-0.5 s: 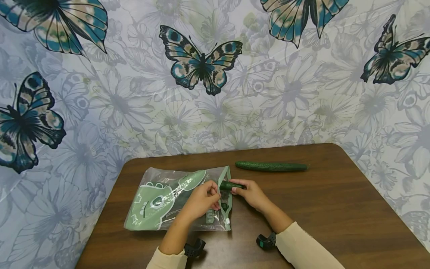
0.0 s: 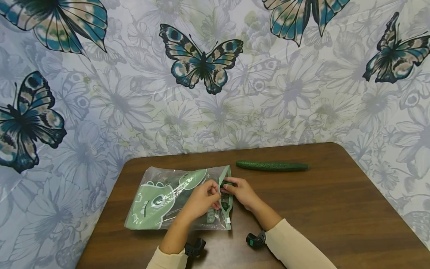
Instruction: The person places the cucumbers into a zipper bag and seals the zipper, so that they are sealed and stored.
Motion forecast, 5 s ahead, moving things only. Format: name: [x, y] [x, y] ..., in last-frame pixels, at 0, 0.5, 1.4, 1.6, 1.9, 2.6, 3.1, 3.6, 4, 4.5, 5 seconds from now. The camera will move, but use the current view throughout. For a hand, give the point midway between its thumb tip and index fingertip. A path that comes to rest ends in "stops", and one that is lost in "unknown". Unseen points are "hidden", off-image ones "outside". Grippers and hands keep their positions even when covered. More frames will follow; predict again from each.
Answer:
green cucumber: [200, 184] [194, 183] stops
right hand: [218, 182] [217, 183] [219, 179] [222, 175] [230, 173] [259, 162] [278, 158] [288, 157] [284, 165] [284, 168] [281, 171]

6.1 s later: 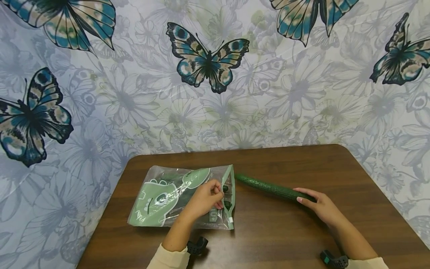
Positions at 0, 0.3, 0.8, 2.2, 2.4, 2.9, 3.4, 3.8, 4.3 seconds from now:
green cucumber: [275, 190] [272, 195] [265, 204] [230, 206] [224, 208] [226, 212] [224, 208] [212, 207] [206, 208]
right hand: [289, 193] [287, 198] [278, 202] [242, 203] [235, 205] [240, 209] [237, 204] [225, 203] [228, 202]

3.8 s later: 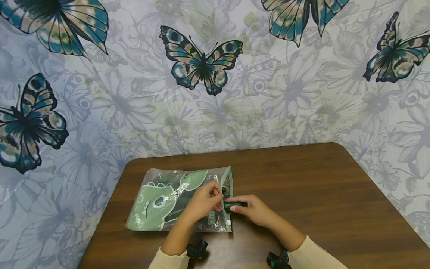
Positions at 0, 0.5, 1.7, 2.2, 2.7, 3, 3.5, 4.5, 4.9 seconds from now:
clear zipper bag with green cartoon print: [181, 200] [181, 200] [180, 198] [179, 199] [185, 199] [198, 195] [217, 169] [249, 174] [245, 169]
green cucumber: [209, 208] [204, 210] [197, 212] [193, 211] hidden hidden hidden hidden hidden
left hand: [217, 195] [216, 194] [215, 191] [212, 187] [205, 175] [202, 162] [171, 135] [196, 173] [189, 159]
right hand: [222, 204] [226, 203] [220, 213] [222, 204] [231, 184] [235, 178] [246, 142] [265, 128] [276, 120]

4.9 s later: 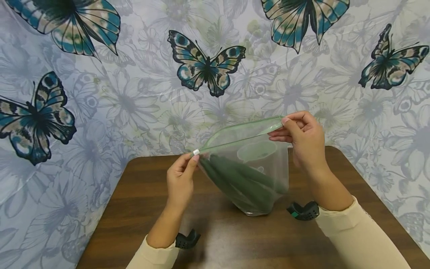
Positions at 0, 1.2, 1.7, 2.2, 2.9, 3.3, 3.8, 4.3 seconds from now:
clear zipper bag with green cartoon print: [247, 166] [238, 164] stops
left hand: [193, 156] [209, 125] [211, 126] [213, 127] [210, 126] [207, 126] [202, 127] [196, 125]
right hand: [277, 120] [221, 124] [214, 124] [216, 125] [220, 127] [227, 128] [237, 128] [252, 126]

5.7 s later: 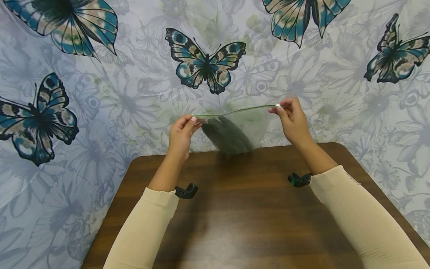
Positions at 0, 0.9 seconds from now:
clear zipper bag with green cartoon print: [235, 131] [239, 184]
left hand: [191, 119] [210, 213]
right hand: [271, 106] [276, 198]

